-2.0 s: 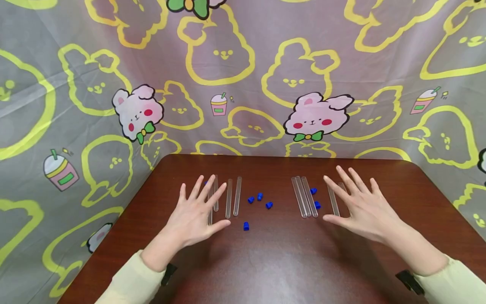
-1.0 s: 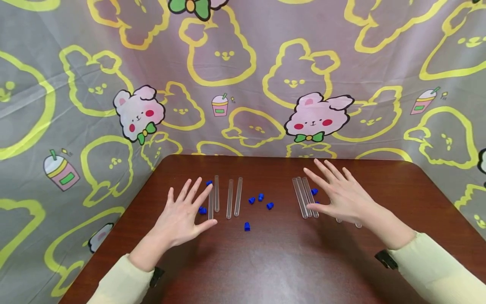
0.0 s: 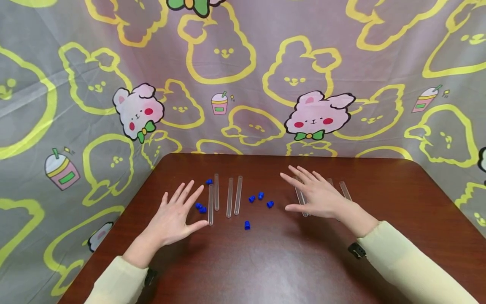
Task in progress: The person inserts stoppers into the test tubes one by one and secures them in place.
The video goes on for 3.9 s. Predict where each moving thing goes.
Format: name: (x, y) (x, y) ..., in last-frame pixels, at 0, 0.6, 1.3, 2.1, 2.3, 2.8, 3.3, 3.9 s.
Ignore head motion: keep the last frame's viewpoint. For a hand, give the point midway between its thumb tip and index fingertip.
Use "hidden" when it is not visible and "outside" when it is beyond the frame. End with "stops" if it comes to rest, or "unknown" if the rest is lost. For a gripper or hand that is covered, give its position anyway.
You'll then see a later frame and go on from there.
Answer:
left hand: (204, 204) (204, 205) (205, 201) (207, 197) (208, 197) (209, 198) (211, 199) (213, 201)
right hand: (284, 191) (273, 199) (267, 205) (265, 210) (265, 210) (268, 211) (268, 212) (274, 207)

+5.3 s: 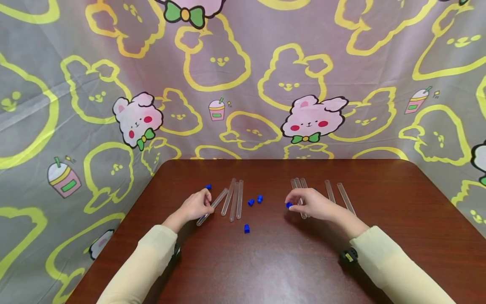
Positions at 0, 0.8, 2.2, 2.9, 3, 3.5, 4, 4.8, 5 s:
clear test tube: (213, 208) (222, 203) (244, 200) (249, 200) (249, 200) (250, 200) (251, 201) (255, 203) (255, 203)
blue stopper: (289, 205) (282, 191) (277, 180) (272, 185) (271, 186) (271, 187) (273, 189) stops
left hand: (211, 206) (222, 203) (242, 204) (245, 206) (246, 206) (248, 206) (249, 206) (253, 208) (255, 208)
right hand: (288, 207) (281, 193) (277, 182) (271, 186) (271, 187) (271, 189) (273, 190) stops

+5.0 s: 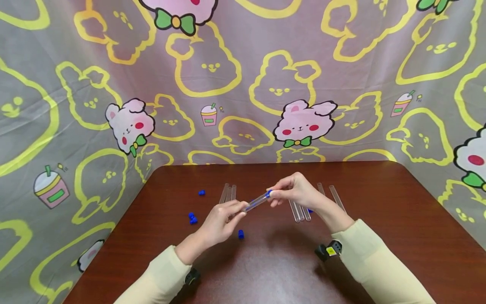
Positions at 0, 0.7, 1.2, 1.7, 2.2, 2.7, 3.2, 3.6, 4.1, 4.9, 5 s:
clear test tube: (248, 207) (248, 203) (248, 204) (249, 208) (250, 207) (249, 206) (247, 207) (237, 211) (224, 212) (207, 212) (205, 212)
blue stopper: (269, 193) (271, 190) (271, 193) (271, 197) (272, 194) (272, 193) (269, 198) (259, 201) (243, 201) (225, 200) (223, 199)
left hand: (248, 212) (247, 209) (245, 209) (247, 212) (248, 212) (248, 210) (243, 212) (233, 216) (220, 216) (203, 218) (202, 218)
right hand: (269, 195) (269, 194) (271, 196) (271, 200) (271, 198) (270, 198) (272, 197) (279, 200) (288, 202) (303, 207) (304, 207)

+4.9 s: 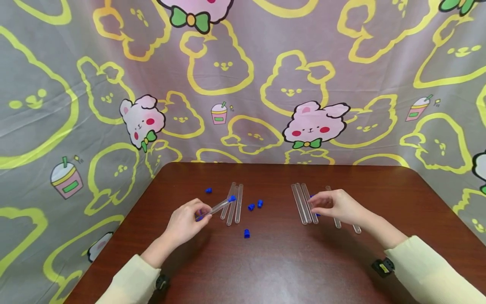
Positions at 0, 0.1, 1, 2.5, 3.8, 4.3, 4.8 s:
clear test tube: (215, 210) (213, 210) (199, 207) (181, 217) stops
blue stopper: (232, 198) (230, 198) (212, 192) (193, 197) (191, 197) (193, 198) hidden
left hand: (211, 216) (209, 216) (197, 214) (184, 213) (186, 209) (192, 204) (199, 201)
right hand: (312, 209) (313, 209) (321, 209) (335, 214) (349, 210) (350, 206) (348, 205)

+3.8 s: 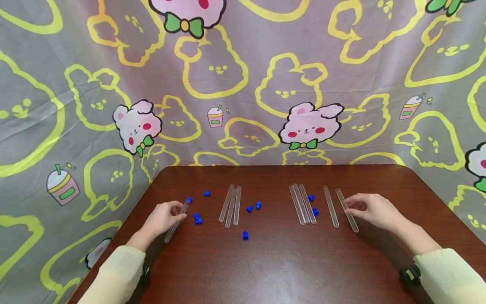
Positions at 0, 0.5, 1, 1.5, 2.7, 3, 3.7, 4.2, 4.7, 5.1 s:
left hand: (184, 213) (190, 207) (196, 204) (208, 206) (208, 194) (208, 194) (209, 196) stops
right hand: (346, 209) (347, 205) (345, 204) (344, 205) (351, 210) (354, 212) (358, 216) (355, 213) (347, 208) (345, 208)

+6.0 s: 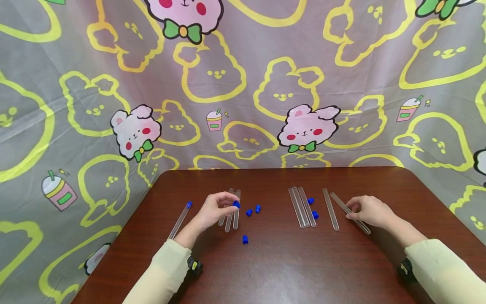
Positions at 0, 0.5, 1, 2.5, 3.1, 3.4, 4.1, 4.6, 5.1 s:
blue stopper: (236, 204) (246, 207) (253, 205) (267, 204) (269, 206) (268, 206) (267, 208) (271, 219) (284, 216)
clear test tube: (351, 213) (351, 211) (339, 206) (305, 208) (300, 210) (299, 209) (299, 212) (300, 224) (311, 221)
left hand: (237, 205) (247, 209) (253, 206) (267, 206) (268, 207) (270, 208) (270, 211) (273, 220) (256, 223)
right hand: (348, 215) (350, 213) (341, 209) (309, 210) (304, 214) (301, 213) (298, 216) (301, 228) (313, 227)

